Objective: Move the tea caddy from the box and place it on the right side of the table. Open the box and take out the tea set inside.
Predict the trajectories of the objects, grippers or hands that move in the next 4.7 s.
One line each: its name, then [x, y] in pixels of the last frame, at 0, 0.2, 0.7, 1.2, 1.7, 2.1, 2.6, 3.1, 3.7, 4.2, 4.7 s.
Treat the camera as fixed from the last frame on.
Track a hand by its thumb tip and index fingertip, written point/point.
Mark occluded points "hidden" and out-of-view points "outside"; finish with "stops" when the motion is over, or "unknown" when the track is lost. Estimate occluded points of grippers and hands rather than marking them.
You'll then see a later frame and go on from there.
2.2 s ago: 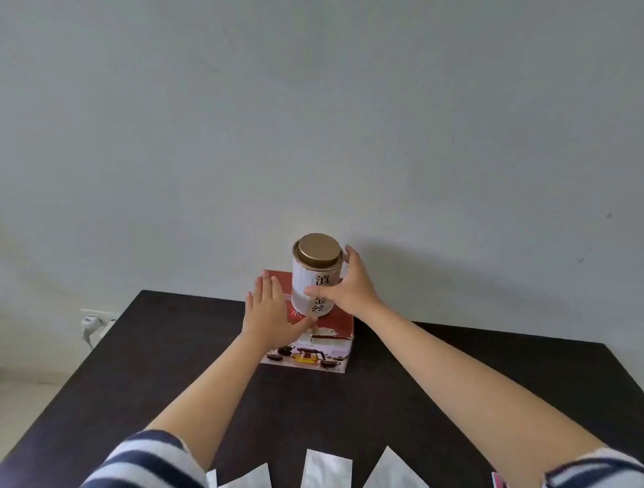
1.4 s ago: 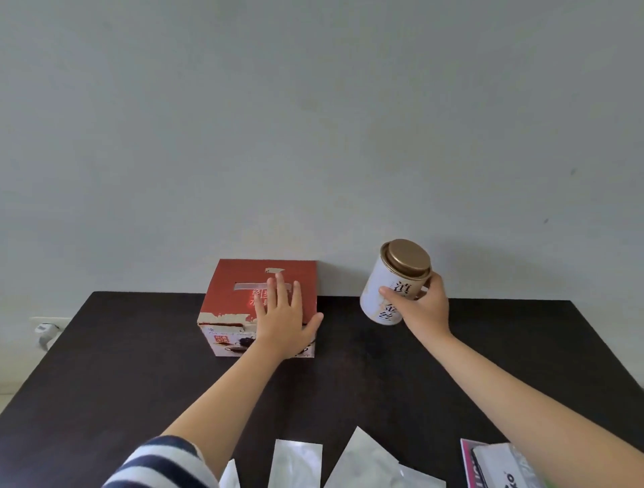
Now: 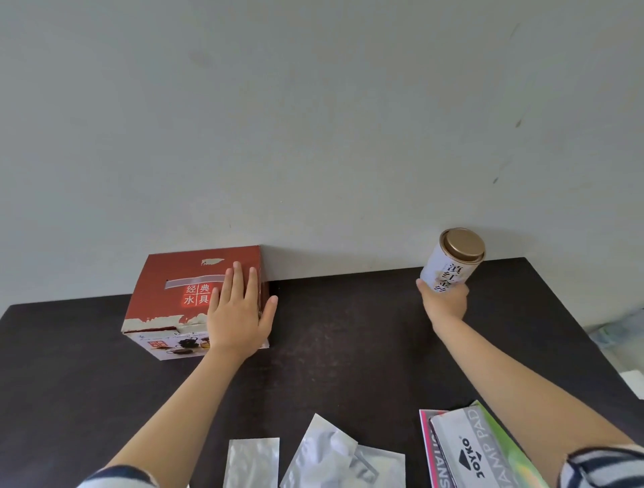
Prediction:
red cardboard tea set box: [196, 302] [196, 302] [196, 302] [196, 302] [196, 302] [196, 302] [196, 302] [196, 302] [198, 356] [180, 397] [195, 369]
left hand: [274, 295]/[251, 265] [268, 293]/[246, 264] [184, 313]/[144, 288] [183, 316]/[144, 294] [174, 365]/[132, 337] [170, 377]/[127, 347] [168, 379]/[130, 346] [180, 393]/[129, 346] [188, 397]/[110, 359] [142, 414]/[48, 371] [178, 336]/[136, 294]
right hand: [418, 281]/[457, 282] [382, 279]/[418, 281] [220, 324]/[225, 290] [223, 346]/[231, 297] [216, 398]/[226, 339] [212, 417]/[211, 371] [189, 431]/[201, 388] [202, 434]/[199, 390] [213, 396]/[251, 347] [198, 423]/[224, 359] [198, 345]/[228, 281]

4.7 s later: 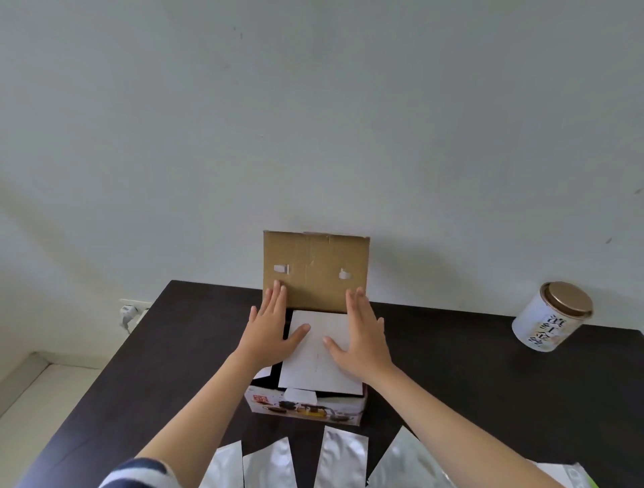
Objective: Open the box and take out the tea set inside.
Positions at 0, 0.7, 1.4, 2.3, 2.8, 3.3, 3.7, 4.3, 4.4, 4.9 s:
stack of round bamboo coasters: hidden hidden hidden [338, 341] [338, 341] [338, 341] [338, 341] [336, 340] [336, 337] [350, 315]
left hand: [309, 321]/[281, 283] [280, 316]/[285, 293] [278, 315]/[285, 294] [291, 320]/[286, 293] [289, 322]/[286, 293] [257, 334]/[275, 305] [287, 342]/[256, 308] [303, 340]/[255, 315] stops
right hand: [323, 332]/[352, 286] [295, 368]/[296, 334] [295, 359]/[292, 333] [344, 372]/[358, 335] [340, 369]/[351, 335] [339, 366]/[350, 337] [337, 368]/[362, 332] [315, 364]/[345, 308] [316, 360]/[346, 305] [332, 338]/[362, 289]

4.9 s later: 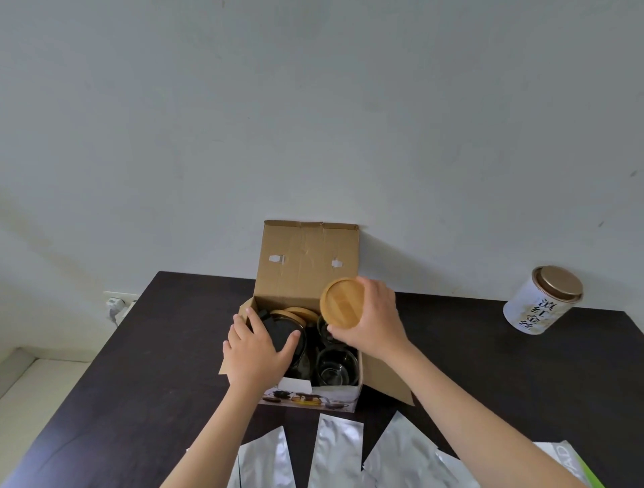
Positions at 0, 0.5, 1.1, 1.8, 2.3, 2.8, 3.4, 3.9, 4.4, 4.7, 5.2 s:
stack of round bamboo coasters: [344, 304] [429, 323] [425, 305] stops
glass cup with black handle: [332, 330] [332, 330] [332, 330] [335, 326] [343, 307] [461, 344] [481, 313] [483, 302] stops
glass cup with black handle: [336, 367] [336, 367] [336, 367] [336, 367] [336, 367] [336, 367] [336, 367] [336, 367] [336, 367] [335, 365] [332, 343]
right hand: [327, 327]/[356, 277] [411, 333]/[447, 310] [403, 312]/[445, 293] [314, 331]/[340, 302] [327, 316]/[354, 283] [447, 353]/[471, 331] [478, 320]/[496, 302] [479, 309]/[500, 289] [406, 314]/[405, 295] [320, 363]/[336, 337] [315, 355]/[329, 330]

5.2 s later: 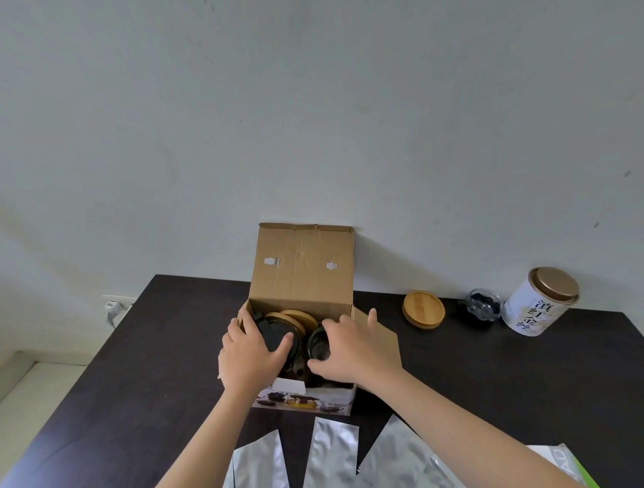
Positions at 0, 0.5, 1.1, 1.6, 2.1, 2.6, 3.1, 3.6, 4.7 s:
glass cup with black handle: [326, 346] [434, 329] [491, 341] [492, 329] [496, 334] stops
glass cup with black handle: [331, 341] [331, 341] [331, 341] [331, 341] [331, 341] [331, 341] [328, 340] [328, 339] [385, 313]
right hand: [308, 358]/[324, 333] [419, 337]/[431, 318] [475, 345]/[499, 337] [472, 329]/[496, 324] [362, 319]/[372, 290] [321, 347]/[324, 321] [313, 349]/[326, 324] [311, 345]/[326, 321] [374, 327]/[401, 308]

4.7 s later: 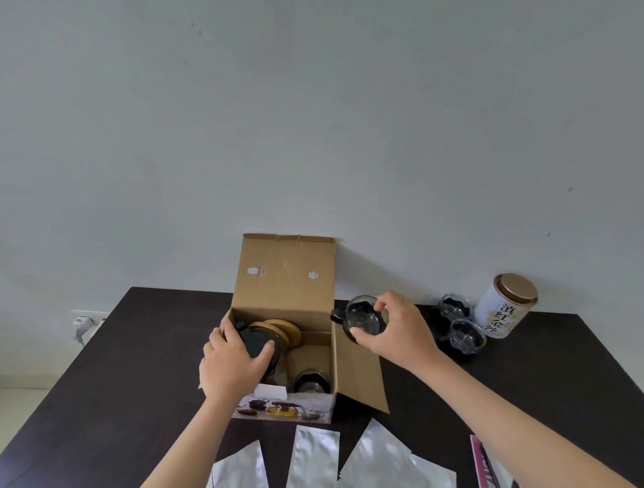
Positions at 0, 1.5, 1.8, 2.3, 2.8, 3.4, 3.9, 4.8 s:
glass cup with black handle: [363, 318] [479, 370] stops
glass cup with black handle: [312, 382] [312, 382] [312, 382] [309, 382] [309, 345] [432, 318] [523, 346] [514, 355]
right hand: [354, 332]/[378, 313] [426, 362]/[434, 330] [316, 342]/[319, 316] [304, 388]/[307, 376] [296, 366]/[299, 331] [420, 324]/[433, 298] [499, 339]/[534, 338] [483, 332]/[496, 318]

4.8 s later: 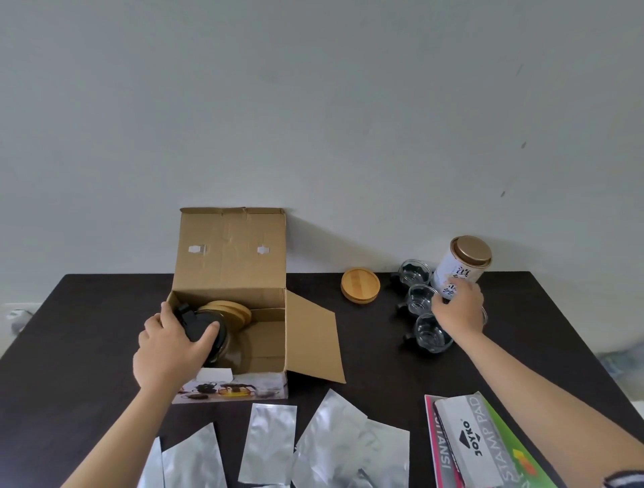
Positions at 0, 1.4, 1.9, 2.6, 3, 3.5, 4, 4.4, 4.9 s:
stack of round bamboo coasters: [226, 314] [220, 313] [220, 303] [368, 314] [365, 325] stops
left hand: [215, 322]/[165, 302] [215, 321]/[163, 300] [214, 320]/[162, 299] [214, 321]/[162, 302] [214, 321]/[163, 302] [215, 322]/[165, 302] [221, 329]/[165, 299] [217, 374]/[163, 302] [177, 367]/[127, 295]
right hand: [437, 296]/[450, 282] [199, 299]/[236, 312] [211, 287]/[251, 302] [358, 305]/[381, 319] [342, 335]/[373, 327] [342, 339]/[394, 321] [262, 302]/[277, 280] [255, 311]/[272, 291] [203, 311]/[216, 284]

